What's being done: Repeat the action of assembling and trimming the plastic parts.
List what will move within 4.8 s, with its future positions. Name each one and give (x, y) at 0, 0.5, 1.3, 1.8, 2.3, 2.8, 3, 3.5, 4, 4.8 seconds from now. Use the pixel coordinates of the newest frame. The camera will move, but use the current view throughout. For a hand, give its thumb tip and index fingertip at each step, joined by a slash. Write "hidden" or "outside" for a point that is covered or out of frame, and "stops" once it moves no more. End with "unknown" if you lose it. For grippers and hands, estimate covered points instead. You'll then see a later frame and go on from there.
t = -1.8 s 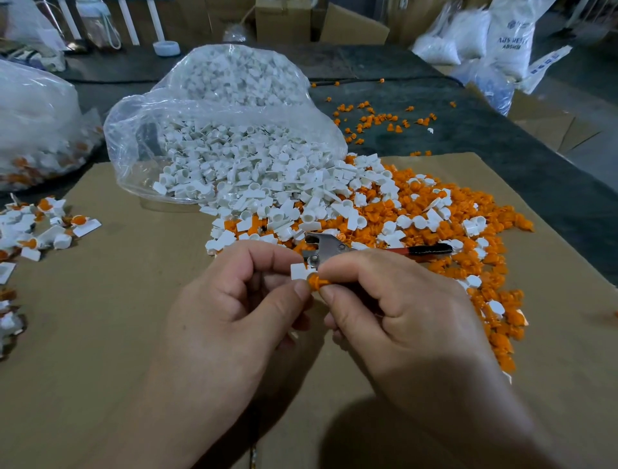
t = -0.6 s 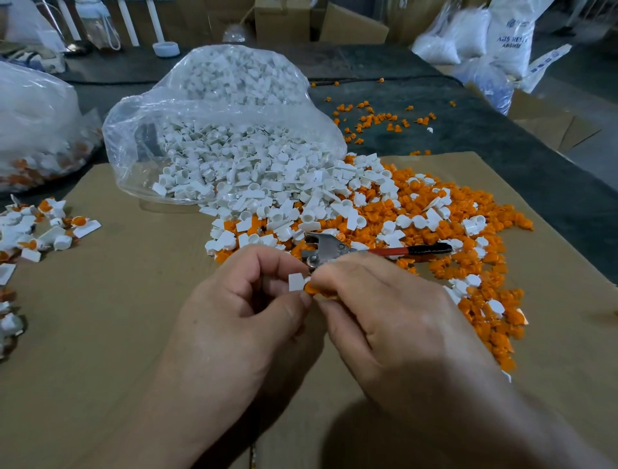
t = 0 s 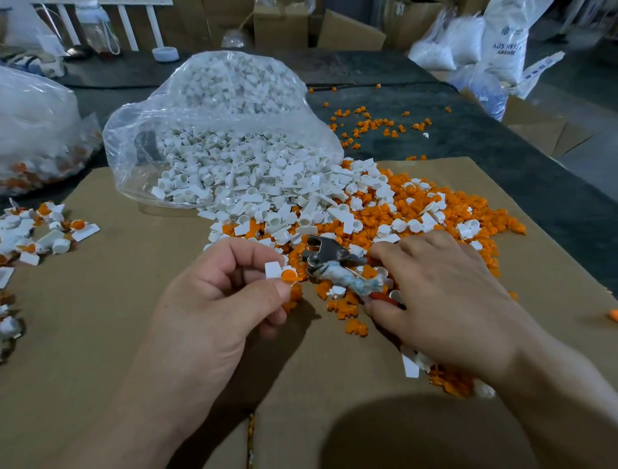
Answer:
metal pliers with red and black handles: (346, 266) (349, 259) (343, 282) (346, 288) (347, 293) (343, 285) (348, 274) (331, 256) stops
white plastic cap with tab: (276, 270) (264, 257) (264, 257) (276, 268) (276, 267) (272, 260) (262, 260) (302, 286) (303, 296) (252, 259)
orange plastic plug: (289, 277) (276, 263) (277, 265) (288, 276) (289, 277) (283, 271) (273, 267) (309, 297) (317, 299) (323, 291)
left hand: (286, 295)/(284, 261) (280, 287)/(276, 256) (278, 284)/(276, 254) (277, 289)/(281, 264) (278, 281)/(283, 263) (274, 274)/(276, 257) (261, 278)/(267, 261) (305, 297)/(297, 291) (328, 335)/(316, 293) unknown
right hand: (359, 293)/(364, 250) (371, 289)/(370, 259) (357, 304)/(344, 271) (359, 308)/(347, 289) (362, 309)/(382, 314) (352, 304)/(363, 300) (342, 304)/(360, 264) (307, 305)/(308, 304) (325, 299)/(316, 293) (319, 295)/(309, 294)

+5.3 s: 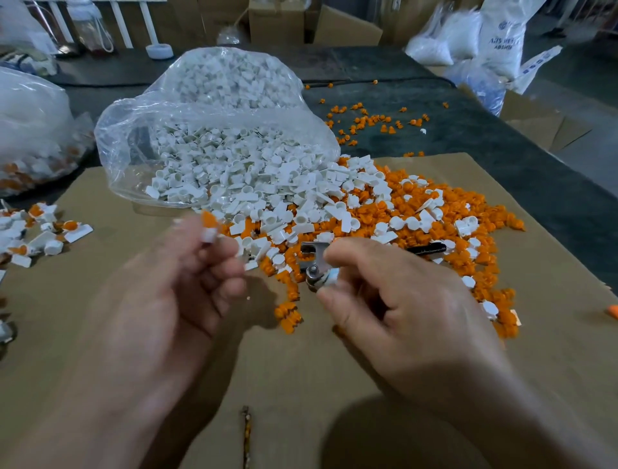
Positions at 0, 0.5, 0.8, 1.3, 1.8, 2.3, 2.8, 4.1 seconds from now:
white plastic cap with tab: hidden hidden hidden hidden (277, 281) (273, 279) (279, 274) (265, 273)
orange plastic plug: hidden hidden hidden hidden hidden hidden (329, 277) (317, 267)
left hand: (206, 232)/(235, 278) (105, 204)/(138, 219) (240, 274)/(230, 229) (280, 289)/(281, 290) (278, 293)/(284, 267) (285, 276)/(279, 276) (267, 272)/(291, 259) (295, 284)/(272, 254)
right hand: (318, 290)/(311, 261) (260, 341)/(265, 271) (263, 334)/(272, 292) (298, 312)/(292, 291) (304, 285)/(297, 279) (323, 272)/(327, 286) (328, 253)/(316, 281) (330, 264)/(309, 259)

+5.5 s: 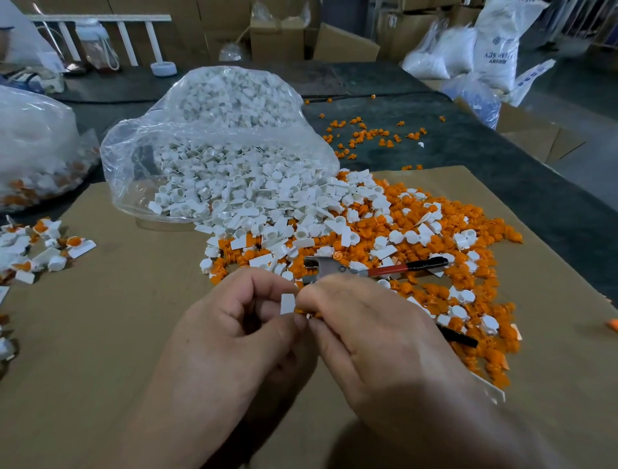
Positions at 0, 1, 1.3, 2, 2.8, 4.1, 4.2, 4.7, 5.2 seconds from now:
metal pliers with red and black handles: (336, 269) (349, 258) (340, 273) (334, 293) (337, 299) (336, 289) (339, 292) (324, 275) (324, 275)
white plastic cap with tab: (288, 304) (269, 281) (259, 272) (255, 268) (269, 279) (266, 282) (265, 288) (302, 302) (302, 315)
orange plastic plug: (300, 311) (282, 287) (272, 276) (269, 273) (280, 288) (278, 285) (278, 289) (317, 304) (315, 319)
left hand: (305, 330)/(301, 294) (281, 296)/(282, 282) (293, 304)/(274, 271) (264, 285)/(266, 264) (267, 293)/(278, 268) (264, 296)/(269, 293) (263, 297)/(271, 295) (316, 324)/(296, 298) (325, 356)/(308, 310)
right hand: (314, 325)/(298, 310) (366, 279)/(374, 275) (367, 300)/(363, 270) (347, 321)/(332, 280) (346, 326)/(331, 285) (336, 315)/(358, 282) (335, 319)/(353, 278) (319, 307)/(321, 306) (303, 314)/(293, 308)

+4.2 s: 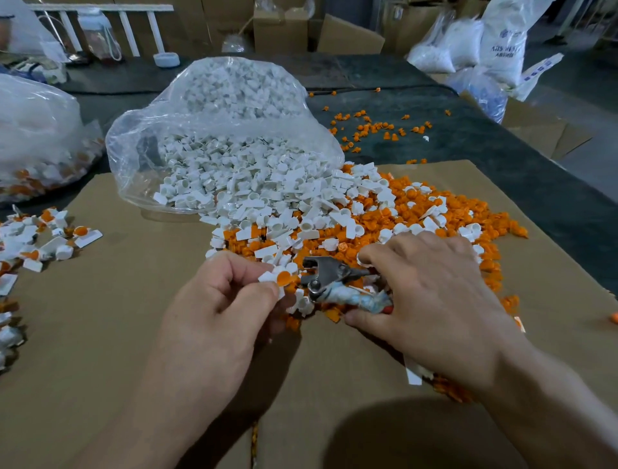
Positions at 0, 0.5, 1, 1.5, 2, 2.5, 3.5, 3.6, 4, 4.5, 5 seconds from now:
metal pliers with red and black handles: (346, 282) (332, 265) stops
white plastic cap with tab: (272, 278) (310, 291) (309, 304) (314, 304) (266, 261) hidden hidden hidden hidden hidden hidden
orange plastic plug: (285, 278) (324, 294) (322, 308) (328, 302) (280, 259) hidden hidden hidden hidden hidden hidden
white plastic cap with tab: hidden hidden hidden hidden hidden hidden hidden hidden (311, 333) (303, 304) (309, 298)
orange plastic plug: hidden hidden hidden hidden hidden hidden hidden (317, 315) (322, 314) (328, 286) (331, 280)
left hand: (270, 287)/(278, 285) (324, 312)/(303, 288) (333, 343)/(314, 299) (333, 339)/(324, 286) (288, 285)/(270, 254) (155, 222)/(178, 235) (293, 310)/(294, 303) (296, 315)/(300, 303) (308, 302)/(324, 307) (321, 315)/(324, 293) (310, 312)/(304, 282)
right hand: (341, 309)/(358, 270) (326, 297)/(327, 296) (311, 303)/(300, 297) (319, 307)/(318, 316) (339, 284)/(334, 281) (330, 304)/(338, 304) (291, 317)/(287, 293) (297, 309)/(293, 295) (297, 314)/(303, 316) (321, 290)/(316, 299) (337, 273)/(331, 284)

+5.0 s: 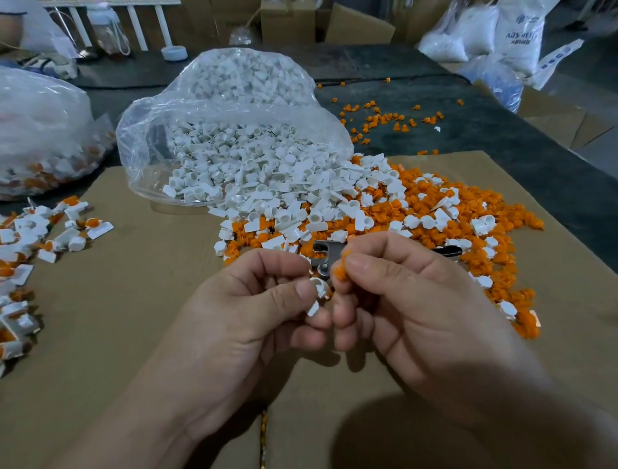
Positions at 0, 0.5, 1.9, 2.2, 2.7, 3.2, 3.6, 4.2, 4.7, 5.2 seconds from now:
metal pliers with red and black handles: (330, 252) (330, 252) (330, 252) (330, 252) (330, 252) (330, 252) (330, 252) (330, 252) (360, 260) (344, 262)
white plastic cap with tab: (318, 288) (305, 265) (305, 268) (304, 270) (312, 284) (307, 286) (306, 282) (299, 275) (279, 257) (267, 249)
orange plastic plug: (341, 270) (326, 276) (333, 276) (330, 274) (324, 290) (319, 294) (319, 290) (312, 283) (292, 263) (282, 255)
left hand: (320, 302)/(312, 273) (320, 296)/(300, 274) (312, 301)/(315, 264) (312, 293)/(311, 259) (321, 310)/(318, 271) (319, 308)/(316, 271) (313, 301)/(310, 271) (304, 298)/(306, 267) (292, 283)/(291, 258) (280, 271)/(281, 254)
right hand: (346, 263)/(341, 274) (337, 269)/(326, 283) (332, 270)/(327, 298) (340, 271)/(328, 288) (316, 284)/(304, 273) (320, 311)/(304, 297) (329, 299)/(312, 300) (371, 284)/(369, 218) (379, 280)/(379, 252) (373, 298)/(348, 264)

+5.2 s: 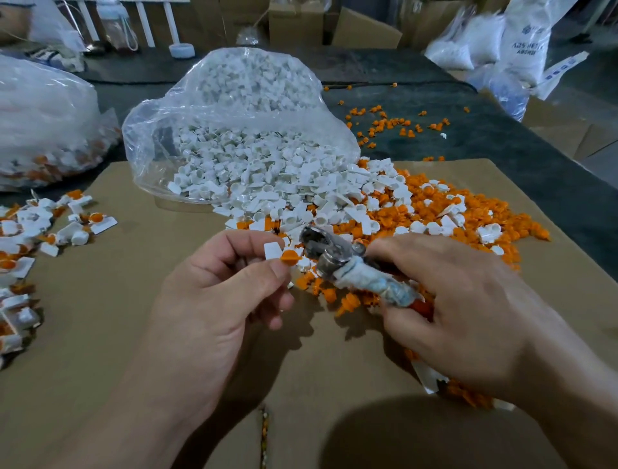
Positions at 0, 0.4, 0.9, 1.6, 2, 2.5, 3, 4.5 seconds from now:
metal pliers with red and black handles: (355, 267) (352, 276) (355, 281) (365, 293) (362, 296) (362, 274) (353, 254) (353, 254)
white plastic cap with tab: (275, 250) (277, 251) (281, 257) (296, 264) (296, 265) (275, 259) (326, 289) (331, 292)
orange plastic plug: (290, 257) (291, 258) (296, 264) (308, 276) (309, 276) (287, 266) (339, 295) (346, 293)
left hand: (287, 273)/(289, 256) (288, 272)/(290, 256) (288, 279)/(290, 254) (295, 283)/(300, 261) (295, 283)/(303, 263) (276, 276)/(281, 267) (337, 306)/(317, 289) (367, 334)/(346, 272)
right hand: (381, 304)/(355, 268) (373, 308)/(353, 285) (379, 314)/(349, 274) (364, 311)/(373, 312) (370, 321)/(378, 315) (356, 302)/(373, 277) (337, 296)/(344, 299) (342, 298)/(340, 298)

